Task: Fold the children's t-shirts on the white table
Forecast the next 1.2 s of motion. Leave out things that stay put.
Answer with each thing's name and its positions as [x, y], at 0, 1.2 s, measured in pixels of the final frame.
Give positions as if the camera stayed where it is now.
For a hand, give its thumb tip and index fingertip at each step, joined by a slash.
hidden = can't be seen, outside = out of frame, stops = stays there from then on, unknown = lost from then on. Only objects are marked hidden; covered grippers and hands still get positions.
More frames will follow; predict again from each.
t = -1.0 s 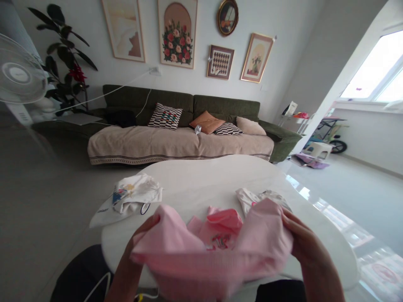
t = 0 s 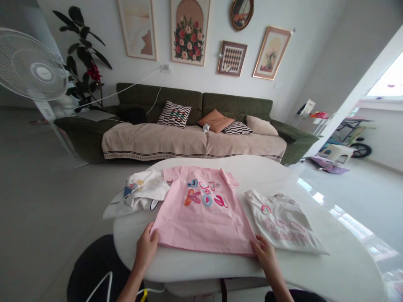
pink t-shirt: [203, 210] [204, 223]
left hand: [155, 230]/[155, 225] [201, 235]/[202, 217]
right hand: [250, 241]/[251, 241] [224, 216]/[227, 205]

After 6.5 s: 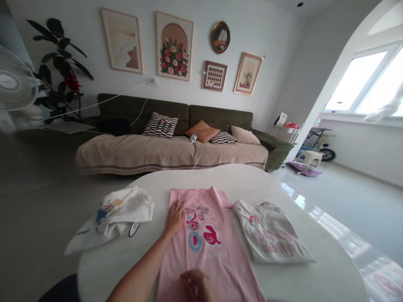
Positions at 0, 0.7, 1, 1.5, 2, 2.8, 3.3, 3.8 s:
pink t-shirt: [205, 243] [199, 241] [199, 241] [199, 241] [196, 239] [192, 254] [192, 253] [192, 237]
left hand: [182, 212]/[184, 204] [183, 211]/[185, 203] [185, 213]/[186, 204] [186, 212]/[186, 204] [187, 212]/[187, 202] [185, 208]/[186, 208] [186, 200]/[185, 202] unknown

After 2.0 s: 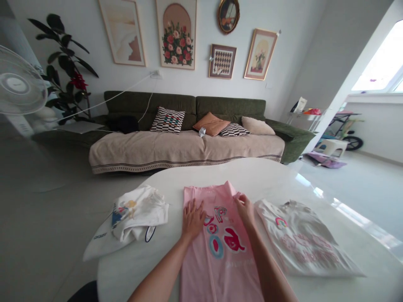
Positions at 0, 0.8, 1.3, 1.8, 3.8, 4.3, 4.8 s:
pink t-shirt: [217, 242] [214, 257] [213, 256] [212, 238] [217, 262] [220, 269] [224, 279]
left hand: [204, 212]/[204, 201] [201, 207]/[202, 207] [203, 199]/[201, 200] unknown
right hand: [234, 197]/[232, 200] outside unknown

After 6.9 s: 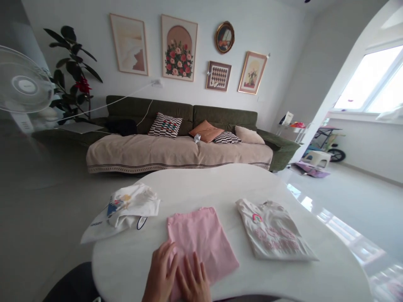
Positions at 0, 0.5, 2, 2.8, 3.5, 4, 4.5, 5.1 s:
pink t-shirt: [201, 247] [188, 248] [203, 241] [202, 241] [277, 222] [275, 230] stops
white t-shirt with colorful cartoon print: [133, 203] [133, 203] [133, 203] [133, 203] [133, 203] [133, 203] [133, 203] [194, 211]
left hand: [177, 258]/[177, 247] [189, 270]/[204, 275] [180, 217]/[179, 211] [181, 216]/[179, 212] [249, 208]/[245, 200] [246, 234]/[238, 219] [144, 216]/[147, 209] [177, 195]/[180, 197]
right hand: [183, 285]/[176, 269] [201, 219]/[191, 219] [236, 201]/[238, 200] [220, 228]/[220, 227] [290, 211]/[286, 207] [286, 222]/[289, 212] [267, 233]/[266, 226] [212, 219]/[214, 200]

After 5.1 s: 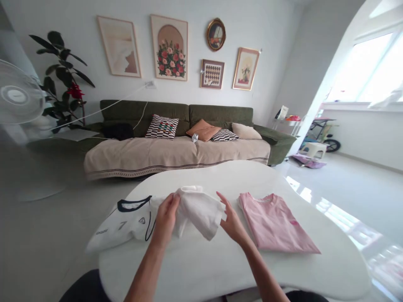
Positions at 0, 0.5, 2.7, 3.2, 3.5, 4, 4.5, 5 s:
white t-shirt with colorful cartoon print: [196, 211] [193, 235] hidden [207, 227] [204, 203] [216, 232] [197, 228] [203, 239]
left hand: [180, 197]/[183, 199] [184, 198]/[193, 209] unknown
right hand: [215, 218]/[216, 199] [208, 232]/[207, 235] unknown

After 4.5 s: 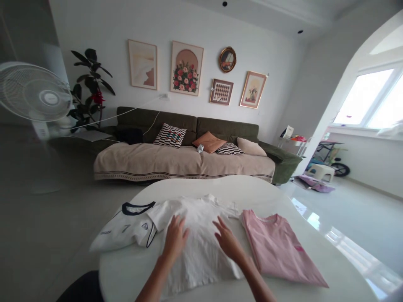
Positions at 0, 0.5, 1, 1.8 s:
white t-shirt with colorful cartoon print: [200, 239] [204, 253] [202, 253] [209, 260]
left hand: [188, 220]/[186, 214] [185, 277]/[188, 254] [191, 264]/[188, 244] [180, 290]/[189, 266]
right hand: [216, 229]/[218, 219] [220, 294]/[217, 272] [219, 256]/[222, 240] [155, 220]/[159, 217]

